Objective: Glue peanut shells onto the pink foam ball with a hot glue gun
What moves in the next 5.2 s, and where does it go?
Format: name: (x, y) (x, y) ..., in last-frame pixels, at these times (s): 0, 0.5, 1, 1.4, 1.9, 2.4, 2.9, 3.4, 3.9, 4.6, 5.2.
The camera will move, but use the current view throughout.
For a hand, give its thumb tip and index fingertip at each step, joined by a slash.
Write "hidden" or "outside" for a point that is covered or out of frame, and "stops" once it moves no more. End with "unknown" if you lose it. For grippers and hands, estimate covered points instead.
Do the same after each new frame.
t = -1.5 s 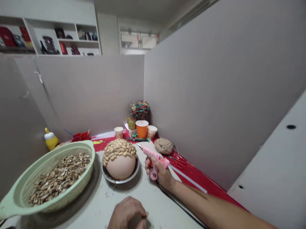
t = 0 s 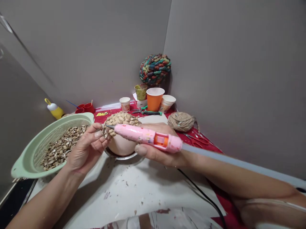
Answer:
pink hot glue gun: (146, 137) (139, 150) (138, 150) (138, 150) (138, 149) (137, 148) (137, 150) (136, 151) (135, 151) stops
peanut shell: (106, 130) (102, 132) (103, 133) (104, 133) (105, 135) (105, 134) (103, 133) (102, 131) (100, 129) (104, 132) (104, 131)
left hand: (104, 132)/(101, 126) (104, 135)/(99, 129) (105, 136)/(99, 131) (106, 137)/(98, 131) (105, 136)/(98, 130) (104, 136)/(96, 129) (103, 135)/(95, 127) (100, 134)/(92, 126) (97, 132)/(89, 125) (105, 135)/(95, 128) (104, 134)/(94, 127)
right hand: (134, 146)/(138, 148) (128, 164)/(141, 157) (125, 162)/(141, 156) (125, 161)/(141, 156) (125, 158)/(139, 153) (125, 158)/(139, 152) (124, 162)/(139, 152) stops

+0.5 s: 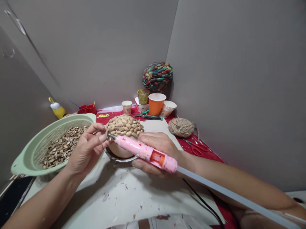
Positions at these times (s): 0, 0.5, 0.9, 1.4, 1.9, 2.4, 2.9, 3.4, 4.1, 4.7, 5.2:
pink hot glue gun: (143, 151) (142, 151) (142, 151) (141, 150) (140, 150) (140, 152) (140, 153) (139, 153) (138, 152) (137, 153) (135, 153)
left hand: (109, 135)/(104, 129) (110, 137)/(104, 131) (111, 137)/(103, 131) (110, 136)/(103, 130) (108, 136)/(101, 129) (107, 135)/(101, 127) (105, 134)/(98, 126) (103, 132)/(95, 125) (109, 136)/(100, 128) (109, 135)/(99, 127) (107, 134)/(98, 126)
right hand: (132, 164)/(145, 158) (129, 162)/(144, 158) (130, 162)/(144, 157) (129, 159)/(142, 155) (129, 159)/(142, 154) (128, 162)/(142, 154) (128, 162)/(142, 155) (128, 161)/(142, 154) stops

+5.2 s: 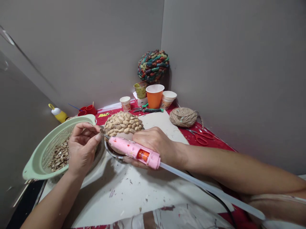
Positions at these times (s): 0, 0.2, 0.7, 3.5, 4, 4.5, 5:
pink hot glue gun: (132, 150) (132, 150) (132, 149) (133, 102) (132, 104) (132, 107) (131, 107)
left hand: (102, 135)/(92, 128) (101, 135)/(91, 128) (99, 133)/(89, 126) (122, 143)/(128, 143) (113, 146)/(103, 128) (117, 135)/(108, 116) (119, 135)/(109, 116)
right hand: (123, 159)/(138, 150) (123, 160)/(138, 151) (124, 157)/(139, 150) (120, 109)/(115, 113) (121, 112)/(117, 106) (120, 113)/(116, 107) (120, 113)/(114, 103)

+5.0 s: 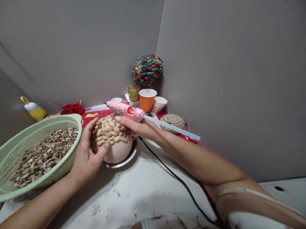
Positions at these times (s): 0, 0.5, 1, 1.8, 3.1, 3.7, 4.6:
pink hot glue gun: (126, 111) (126, 111) (126, 112) (141, 98) (151, 162) (152, 152) (158, 143)
left hand: (109, 141)/(99, 119) (109, 142)/(99, 120) (111, 143)/(99, 119) (54, 205)/(48, 162) (137, 208)/(138, 207) (134, 200)/(130, 207) (130, 197)/(131, 200)
right hand: (112, 117)/(106, 104) (112, 118)/(111, 103) (112, 118)/(108, 107) (123, 102)/(120, 92) (152, 175)/(151, 190) (155, 140)/(168, 173) (160, 134)/(171, 160)

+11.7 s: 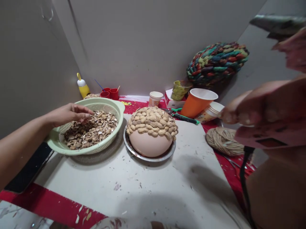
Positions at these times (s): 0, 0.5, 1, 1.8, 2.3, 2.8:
pink hot glue gun: hidden hidden (228, 150) (217, 170) (213, 165) (219, 166)
peanut shell: hidden (102, 111) (187, 150) (192, 173) (192, 171) (198, 178)
left hand: (91, 119)/(94, 116) (103, 111)/(104, 111) (193, 153)/(181, 144) (197, 182)/(185, 164) (194, 177)/(182, 161) (198, 184)/(184, 161)

